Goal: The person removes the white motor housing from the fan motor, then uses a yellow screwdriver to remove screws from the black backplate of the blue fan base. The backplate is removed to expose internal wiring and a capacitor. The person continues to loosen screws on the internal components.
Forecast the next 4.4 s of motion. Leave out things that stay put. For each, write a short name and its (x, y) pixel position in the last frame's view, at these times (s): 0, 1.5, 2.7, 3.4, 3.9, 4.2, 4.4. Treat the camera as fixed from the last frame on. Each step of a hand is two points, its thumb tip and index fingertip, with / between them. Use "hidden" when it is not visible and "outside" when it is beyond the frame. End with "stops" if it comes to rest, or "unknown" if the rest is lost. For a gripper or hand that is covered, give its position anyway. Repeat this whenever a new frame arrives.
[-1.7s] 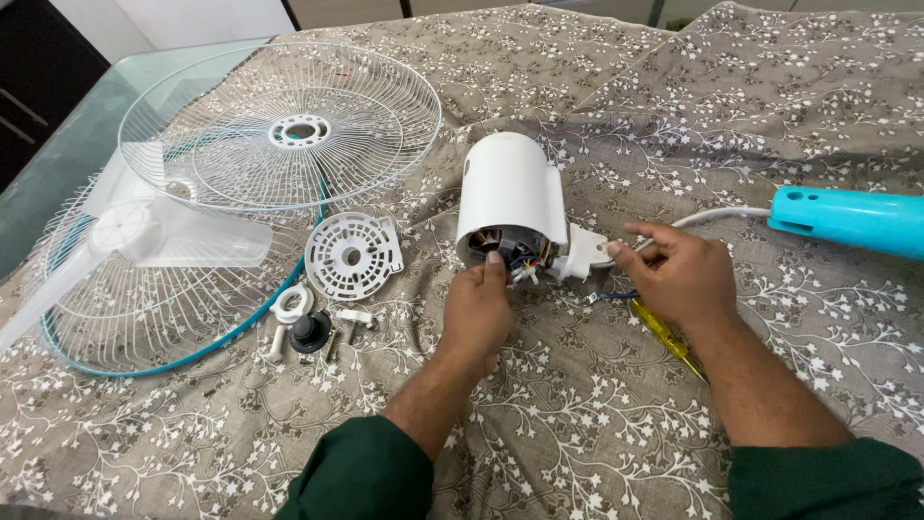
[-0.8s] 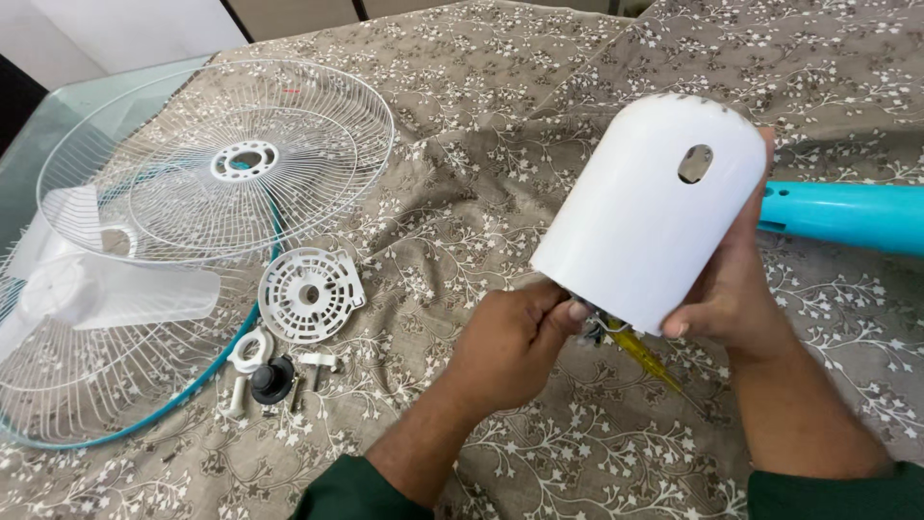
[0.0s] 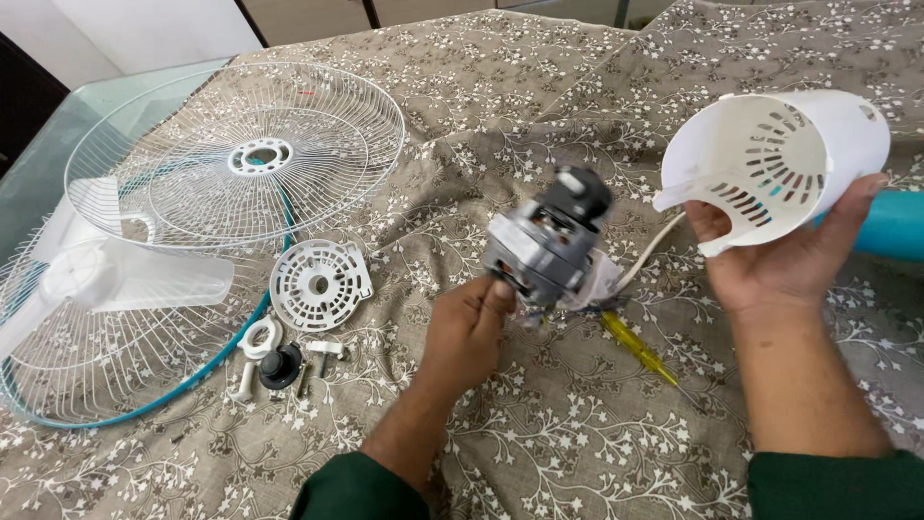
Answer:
white motor housing: (780, 166) (591, 126) stops
metal fan motor with white bracket and cord: (546, 243) (451, 218) (450, 145) (460, 148) stops
left hand: (506, 283)/(508, 316) (462, 261)/(449, 269) (439, 177)/(439, 193) (570, 269)/(552, 230) (586, 312)/(569, 267) (584, 308)/(567, 263) (580, 307)/(565, 265)
right hand: (884, 205)/(779, 127) (563, 200)/(632, 156) (626, 245)/(647, 233) (678, 249)/(691, 245) (691, 262)/(742, 213) (647, 283)/(640, 240) (648, 296)/(647, 260)

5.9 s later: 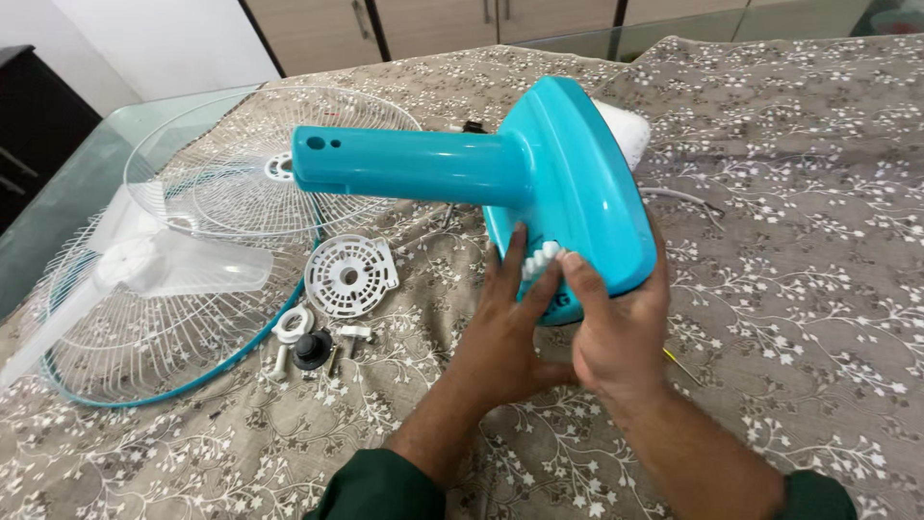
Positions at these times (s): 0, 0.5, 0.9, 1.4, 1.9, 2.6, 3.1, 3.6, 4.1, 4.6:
white motor housing: (621, 133) (621, 133) (572, 129) (809, 143) (796, 154) hidden hidden hidden hidden hidden
metal fan motor with white bracket and cord: (474, 129) (474, 129) (474, 129) (474, 129) (474, 129) (463, 143) (495, 143) (609, 123) (620, 128) (620, 128)
blue fan base with black backplate: (541, 181) (386, 154) (435, 150) (402, 154) (396, 165) (398, 154) (415, 152) (457, 155) (508, 193) (488, 205)
left hand: (581, 358)/(543, 247) (440, 264)/(387, 226) (458, 268)/(420, 218) (444, 262)/(394, 225) (436, 266)/(389, 225) (449, 247)/(392, 210) (456, 254)/(407, 212) (476, 268)/(436, 220) (504, 291)/(465, 241) (472, 273)/(439, 248)
right hand: (573, 264)/(620, 206) (526, 261)/(546, 203) (580, 190)/(646, 105) (791, 193)/(816, 181) (769, 193)/(829, 181) (500, 211)/(511, 161) (520, 205)/(543, 174) (615, 187)/(660, 163) (650, 236)/(687, 174) (658, 236)/(686, 210)

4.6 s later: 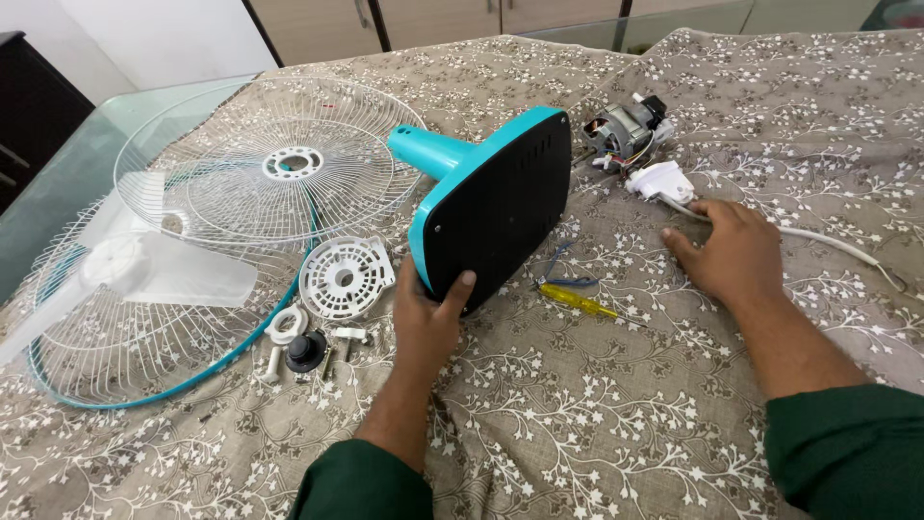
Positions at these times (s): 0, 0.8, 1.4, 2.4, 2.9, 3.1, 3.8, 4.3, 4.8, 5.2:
blue fan base with black backplate: (491, 205) (496, 203) (515, 197) (521, 198) stops
yellow screwdriver: (579, 300) (570, 296) (518, 301) (488, 347) (489, 352) (490, 351) (497, 348) (512, 336) (495, 309) (509, 315)
left hand: (473, 274)/(440, 247) (435, 257)/(394, 214) (445, 258)/(442, 233) (450, 262)/(448, 257) (451, 261)/(450, 258) (451, 260)/(448, 256) (453, 261)/(450, 260) (453, 257)/(448, 250) (467, 259)/(458, 267) (469, 261)/(459, 266)
right hand: (664, 238)/(694, 211) (579, 325)/(592, 301) (495, 305)/(504, 298) (490, 318)/(484, 330) (485, 327)/(474, 341) (485, 325)/(475, 339) (493, 321)/(477, 335) (503, 313)/(486, 324) (505, 316)/(505, 330) (510, 323)/(512, 310)

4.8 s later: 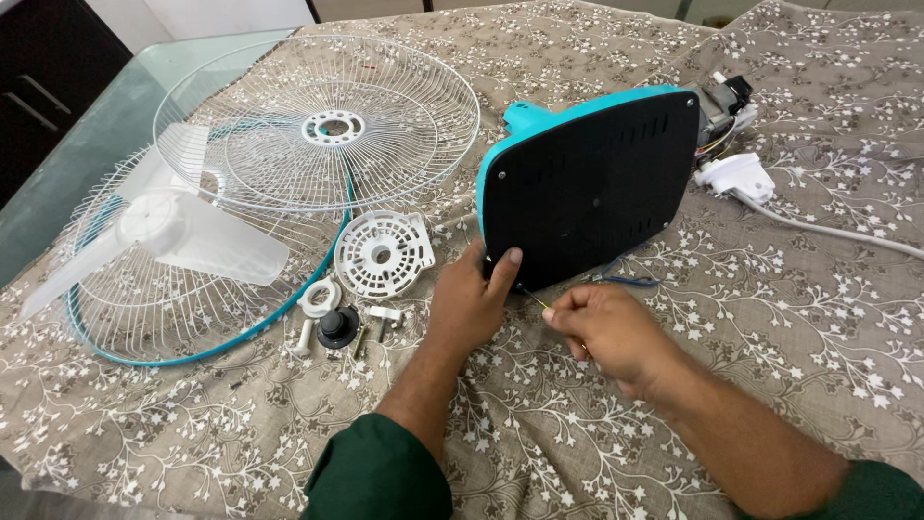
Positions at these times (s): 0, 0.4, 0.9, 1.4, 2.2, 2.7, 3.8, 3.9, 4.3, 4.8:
yellow screwdriver: (544, 306) (561, 315) (550, 312) (567, 311) (549, 338) (536, 327) (529, 328) (526, 332) (535, 327) (535, 323)
small silver screw: (518, 285) (521, 284) (522, 289) (525, 287) (514, 280) (511, 276) (507, 266) stops
left hand: (518, 249)/(504, 255) (520, 252)/(505, 255) (520, 257)/(505, 251) (519, 281)/(503, 246) (527, 292)/(503, 249) (517, 280)/(498, 241) (510, 284)/(478, 241) (509, 285)/(482, 241) (515, 283)/(487, 240) (518, 283)/(490, 236)
right hand: (552, 312)/(550, 328) (558, 322)/(560, 308) (557, 324)/(560, 334) (566, 322)/(567, 313) (526, 329)/(540, 308) (540, 331)/(525, 336) (535, 330)/(518, 337) (542, 331)/(517, 339) (541, 319)/(519, 330) (541, 311)/(527, 327)

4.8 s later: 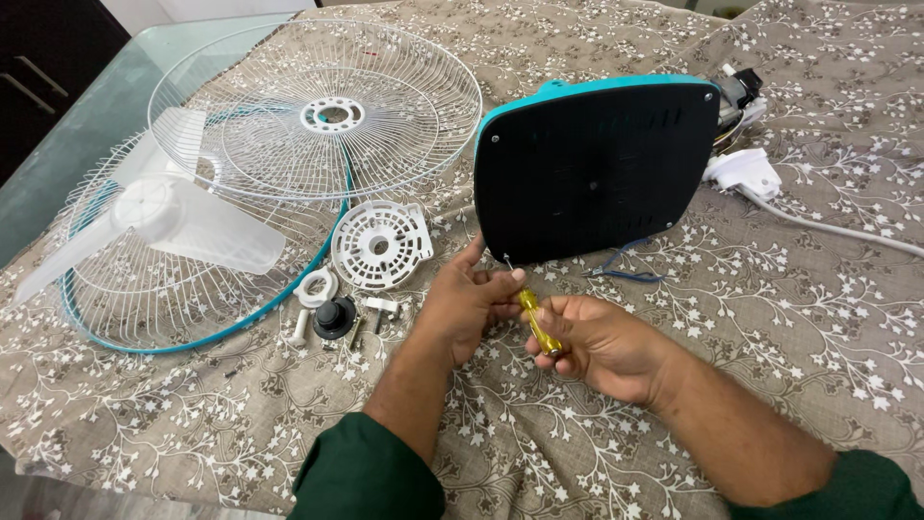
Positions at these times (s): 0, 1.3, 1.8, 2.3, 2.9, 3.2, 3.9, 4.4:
blue fan base with black backplate: (596, 170) (591, 168) (591, 168) (593, 169) (569, 159) (568, 158) stops
yellow screwdriver: (536, 316) (661, 229) (630, 242) (653, 235) (687, 227) (648, 236) (668, 277) (669, 278)
small blue-handled cutting pliers: (624, 269) (624, 269) (624, 269) (624, 269) (624, 269) (639, 301) (656, 361) (656, 361)
left hand: (520, 276)/(492, 228) (503, 269)/(487, 255) (509, 262)/(496, 260) (519, 272)/(485, 271) (491, 263)/(465, 211) (493, 258)/(463, 212) (496, 256)/(457, 212) (519, 221)/(443, 190)
right hand: (543, 305)/(528, 320) (632, 254)/(641, 254) (609, 269)/(610, 267) (623, 257)/(631, 250) (661, 232)/(650, 223) (636, 263)/(633, 261) (662, 260)/(650, 264) (655, 260)/(654, 268)

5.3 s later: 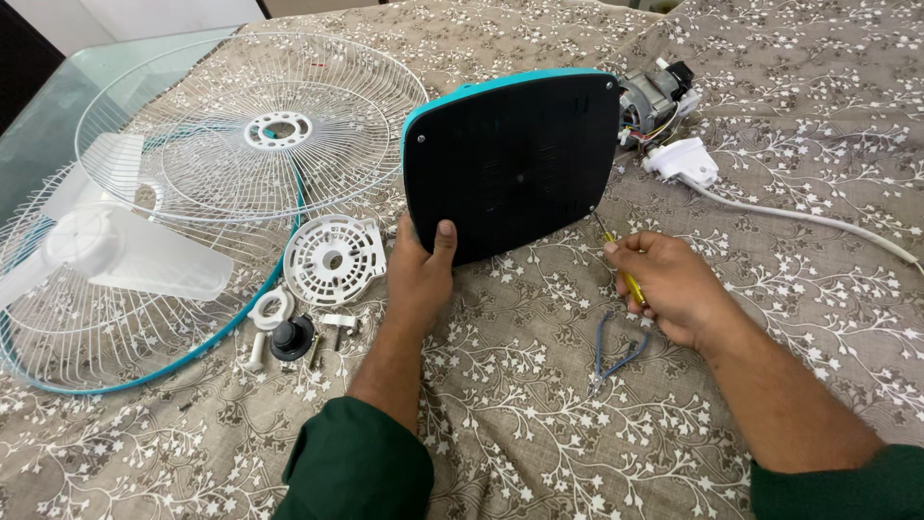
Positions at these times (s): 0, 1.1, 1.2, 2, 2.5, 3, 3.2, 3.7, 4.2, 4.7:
blue fan base with black backplate: (511, 165) (509, 167) (508, 167) (531, 174) (497, 159) (525, 175) stops
yellow screwdriver: (622, 266) (646, 270) (645, 269) (632, 252) (632, 234) (637, 245) (645, 247) (641, 245) stops
left hand: (450, 218)/(434, 212) (417, 228)/(435, 205) (421, 224)/(434, 210) (452, 234)/(442, 204) (420, 230)/(437, 222) (456, 234)/(444, 208) stops
right hand: (609, 248)/(608, 263) (630, 243)/(614, 257) (635, 242)/(615, 257) (622, 265)/(629, 265) (643, 244)/(638, 263) (634, 253)/(633, 241) (635, 251)/(632, 239) (620, 248)/(641, 246) (630, 241)/(645, 237) (638, 240)/(653, 228)

